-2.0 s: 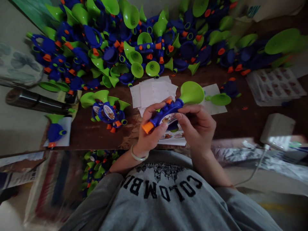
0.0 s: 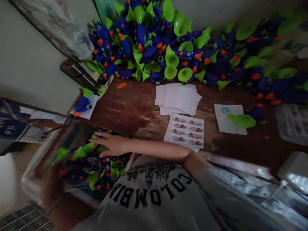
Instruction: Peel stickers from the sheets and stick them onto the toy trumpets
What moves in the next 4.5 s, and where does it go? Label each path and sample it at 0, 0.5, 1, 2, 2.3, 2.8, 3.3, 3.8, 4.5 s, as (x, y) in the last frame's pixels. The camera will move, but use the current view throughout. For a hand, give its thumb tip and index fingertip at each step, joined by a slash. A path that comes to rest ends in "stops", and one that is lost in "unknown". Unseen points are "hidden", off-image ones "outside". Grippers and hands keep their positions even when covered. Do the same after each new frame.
sheet of oval stickers: (186, 131) (186, 131) (188, 129) (198, 125) (197, 118) (199, 126) (201, 123) (205, 112) (192, 118)
right hand: (97, 157)/(87, 141) (179, 141)/(178, 130) (188, 142)/(180, 140) (218, 136)/(220, 122) (197, 133)/(203, 118) (209, 134)/(205, 133) (193, 128)/(191, 128) (190, 127)/(210, 108) (209, 120)/(224, 108)

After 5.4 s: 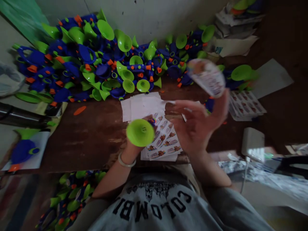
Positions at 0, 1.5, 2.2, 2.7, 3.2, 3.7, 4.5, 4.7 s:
blue and green toy trumpet: hidden (148, 128) (149, 128) (150, 136) (148, 130) (153, 126) stops
oval cartoon sticker: (168, 103) (156, 128) (158, 135) (158, 136) (156, 131) hidden hidden hidden
oval cartoon sticker: (207, 78) (182, 103) (193, 120) (184, 104) (171, 99) (164, 111) (156, 133) (156, 133)
right hand: (170, 122)/(213, 92) (160, 128)/(190, 109) (169, 135)/(211, 123) (163, 128)/(197, 110) (159, 130)/(185, 100) (149, 155)/(161, 130) (163, 128)/(167, 125) (163, 128)/(167, 125)

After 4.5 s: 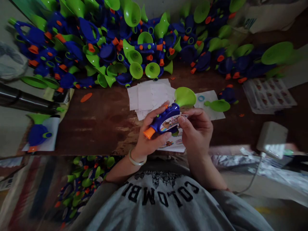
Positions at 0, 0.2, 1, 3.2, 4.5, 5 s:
sheet of oval stickers: (172, 137) (172, 137) (172, 137) (149, 120) (160, 112) (171, 108)
blue and green toy trumpet: (167, 117) (168, 117) (165, 118) (97, 121) stops
oval cartoon sticker: (170, 123) (170, 123) (168, 123) (98, 125) stops
oval cartoon sticker: hidden hidden hidden hidden (181, 121) (196, 124)
left hand: (172, 137)/(164, 110) (171, 135)/(164, 109) (165, 133)/(161, 113) (153, 124)/(153, 116) (157, 112)/(156, 107) (149, 101)/(134, 85)

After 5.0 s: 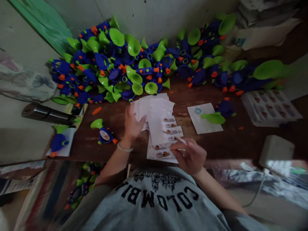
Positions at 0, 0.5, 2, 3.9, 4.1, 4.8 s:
blue and green toy trumpet: hidden hidden (148, 128) (148, 131) (150, 130) (174, 116)
oval cartoon sticker: hidden (180, 113) (178, 118) (160, 130) (160, 130) (175, 117)
oval cartoon sticker: (180, 140) (208, 106) (210, 91) (191, 99) (192, 99) (234, 94)
right hand: (173, 150)/(182, 146) (182, 136)/(216, 119) (181, 118)/(224, 99) (170, 123)/(207, 106) (169, 122)/(204, 104) (182, 118)/(224, 100)

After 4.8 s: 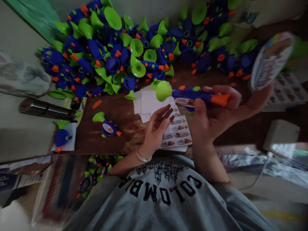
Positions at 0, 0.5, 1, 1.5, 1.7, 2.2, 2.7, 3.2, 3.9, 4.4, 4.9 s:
sheet of oval stickers: (171, 122) (171, 122) (171, 122) (171, 122) (171, 122) (171, 122) (171, 122) (171, 122) (162, 125) (159, 133) (160, 127)
blue and green toy trumpet: (192, 96) (168, 108) (167, 110) (169, 109) (169, 109) (165, 114) (109, 116) (110, 119) stops
oval cartoon sticker: (272, 61) (172, 118) (169, 118) (170, 117) (170, 117) (166, 120) (128, 121) (111, 121) stops
left hand: (167, 121)/(165, 107) (163, 121)/(157, 102) (163, 126)/(160, 106) (167, 125)/(164, 109) (168, 126)/(165, 109) (158, 129)/(154, 114) (128, 127)/(125, 118) (168, 112)/(171, 102) (168, 117)/(169, 110) (159, 111)/(158, 102) (166, 119)/(168, 112)
right hand: (192, 103)/(244, 78) (182, 114)/(188, 111) (177, 114)/(182, 112) (177, 112)/(180, 111) (176, 113)/(178, 110) (182, 106)/(219, 79) (173, 116)/(181, 103) (173, 116)/(179, 105) (172, 122)/(168, 120) (169, 139)/(166, 140) (172, 130)/(172, 117)

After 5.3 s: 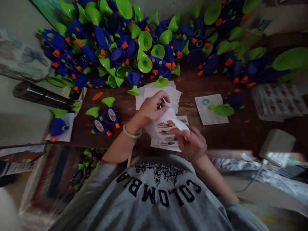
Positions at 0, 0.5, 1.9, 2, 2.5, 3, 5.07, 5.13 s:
sheet of oval stickers: (161, 124) (163, 124) (166, 125) (166, 125) (163, 111) (158, 104) stops
blue and green toy trumpet: (133, 80) (133, 80) (133, 80) (133, 80) (133, 80) (132, 79) hidden (148, 131)
oval cartoon sticker: (179, 124) (181, 122) (184, 105) (184, 105) (170, 138) (187, 113) (188, 100) (185, 100)
oval cartoon sticker: hidden hidden (169, 124) (169, 124) hidden hidden (160, 134) (160, 133)
left hand: (167, 110)/(168, 104) (170, 108)/(170, 102) (176, 110)/(169, 107) (175, 111)/(170, 108) (168, 94)/(169, 91) (133, 93)/(132, 81) unknown
right hand: (178, 132)/(171, 131) (179, 129)/(173, 127) (175, 125)/(196, 111) (175, 126)/(195, 111) (172, 138)/(169, 142) (174, 132)/(199, 122) (170, 130)/(197, 106) (169, 129)/(196, 106)

